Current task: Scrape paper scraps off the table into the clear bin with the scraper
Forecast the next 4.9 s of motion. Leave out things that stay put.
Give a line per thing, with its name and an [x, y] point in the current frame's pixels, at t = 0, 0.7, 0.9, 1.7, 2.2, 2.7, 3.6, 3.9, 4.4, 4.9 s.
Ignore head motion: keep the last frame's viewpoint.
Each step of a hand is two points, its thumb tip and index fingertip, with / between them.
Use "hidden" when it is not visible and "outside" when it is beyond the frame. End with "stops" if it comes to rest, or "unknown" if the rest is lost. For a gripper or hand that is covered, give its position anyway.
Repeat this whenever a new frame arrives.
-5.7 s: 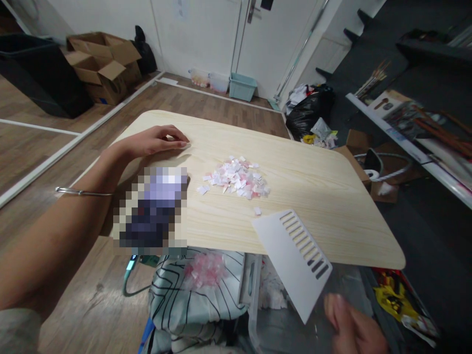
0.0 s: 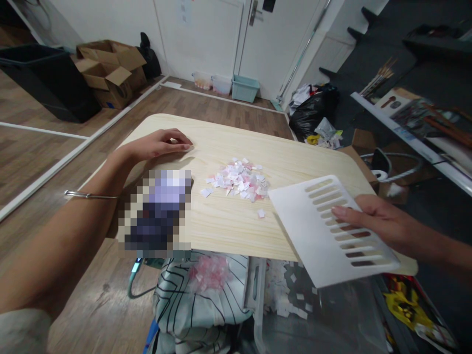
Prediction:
white slotted plastic scraper: [330, 229] [329, 243] [321, 244] [330, 212] [289, 227] [293, 232] [339, 273] [300, 280] [276, 276] [323, 256]
right hand: [321, 207]/[345, 240] [310, 219]/[340, 248] [304, 225]/[336, 250] [330, 228]/[322, 225] [325, 227]/[288, 223] [332, 234]/[299, 235] [339, 256]/[335, 251] [312, 261]/[308, 261] [286, 258]/[285, 259] [325, 241]/[328, 243]

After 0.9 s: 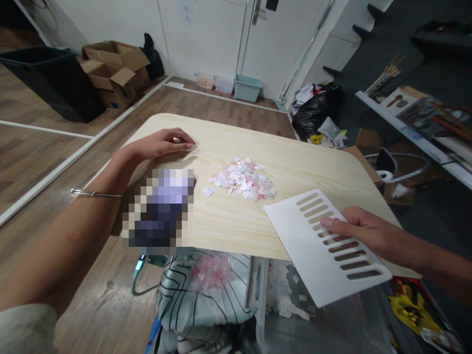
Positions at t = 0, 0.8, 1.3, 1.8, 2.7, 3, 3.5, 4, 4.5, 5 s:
white slotted plastic scraper: [324, 245] [334, 212] [293, 227] [296, 232] [342, 275] [303, 281] [278, 277] [327, 257] [316, 249] [341, 281]
right hand: [307, 225]/[340, 251] [335, 228]/[326, 226] [329, 228]/[291, 223] [336, 235]/[302, 236] [343, 257]/[339, 252] [315, 262]/[311, 261] [289, 258]/[288, 259] [329, 241]/[332, 244] [316, 234]/[320, 234] [342, 261]/[342, 258]

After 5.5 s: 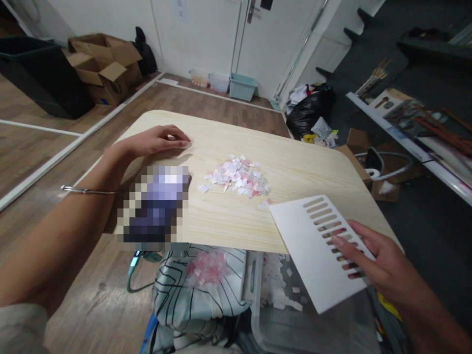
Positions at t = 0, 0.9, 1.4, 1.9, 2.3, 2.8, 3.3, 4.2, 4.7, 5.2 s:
white slotted plastic scraper: [323, 251] [334, 247] [307, 253] [309, 255] [328, 255] [337, 269] [357, 274] [291, 251] [302, 264] [286, 244]
right hand: [322, 231]/[320, 230] [329, 235]/[333, 226] [305, 228]/[307, 230] [309, 227]/[309, 231] [324, 237]/[321, 233] [334, 241]/[333, 237] [355, 244]/[362, 242] [297, 230]/[289, 225] [302, 239]/[296, 231] [291, 228]/[285, 226]

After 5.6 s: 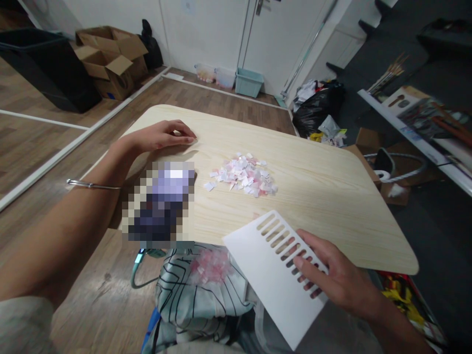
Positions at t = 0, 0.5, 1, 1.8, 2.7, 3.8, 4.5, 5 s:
white slotted plastic scraper: [279, 273] [307, 242] [279, 263] [267, 273] [295, 160] [329, 200] [350, 236] [352, 244]
right hand: [289, 253]/[282, 234] [313, 224]/[306, 223] [289, 243]/[287, 228] [280, 255]/[274, 235] [310, 160]/[303, 163] [348, 191]/[339, 204] [380, 236]/[364, 247] [382, 244]/[366, 253]

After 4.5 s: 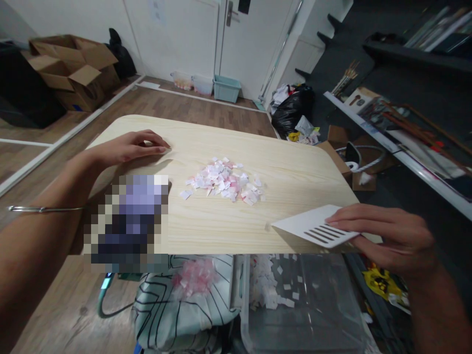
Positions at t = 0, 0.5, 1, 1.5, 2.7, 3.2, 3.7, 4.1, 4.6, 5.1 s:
white slotted plastic scraper: [319, 225] [321, 232] [331, 262] [301, 262] [294, 237] [340, 285] [313, 231] [361, 296] [306, 228] [307, 234]
right hand: [342, 221]/[330, 234] [344, 228]/[331, 239] [342, 246]/[334, 227] [311, 237]/[304, 218] [299, 216]/[296, 203] [343, 259]/[333, 240] [315, 213]/[313, 198] [347, 259]/[336, 244] [305, 209]/[301, 194] [306, 215]/[302, 200]

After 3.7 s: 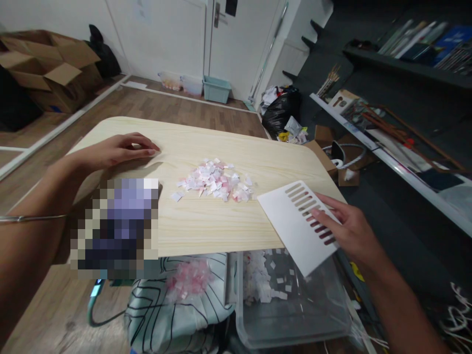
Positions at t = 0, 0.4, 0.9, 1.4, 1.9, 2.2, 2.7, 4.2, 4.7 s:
white slotted plastic scraper: [301, 225] [344, 281] [295, 223] [295, 229] [360, 284] [308, 219] [275, 254] [353, 264] [291, 225]
right hand: [303, 208]/[301, 195] [331, 249]/[322, 236] [293, 205]/[290, 191] [294, 210]/[290, 196] [345, 246]/[336, 235] [309, 205]/[308, 192] [277, 229]/[271, 216] [340, 234]/[335, 224] [293, 208]/[290, 193]

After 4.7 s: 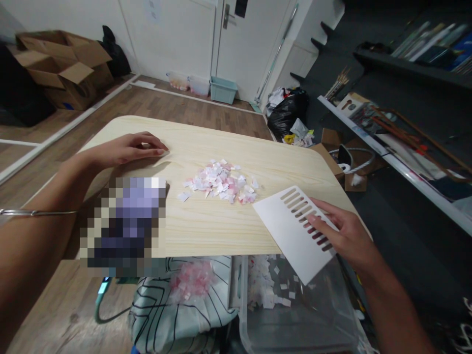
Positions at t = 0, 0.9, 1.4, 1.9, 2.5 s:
white slotted plastic scraper: [298, 231] [280, 257] [277, 258] [302, 205] [297, 233]
right hand: [300, 213]/[297, 198] [282, 233]/[277, 218] [280, 234]/[273, 219] [306, 193]/[305, 180] [297, 215]/[293, 202]

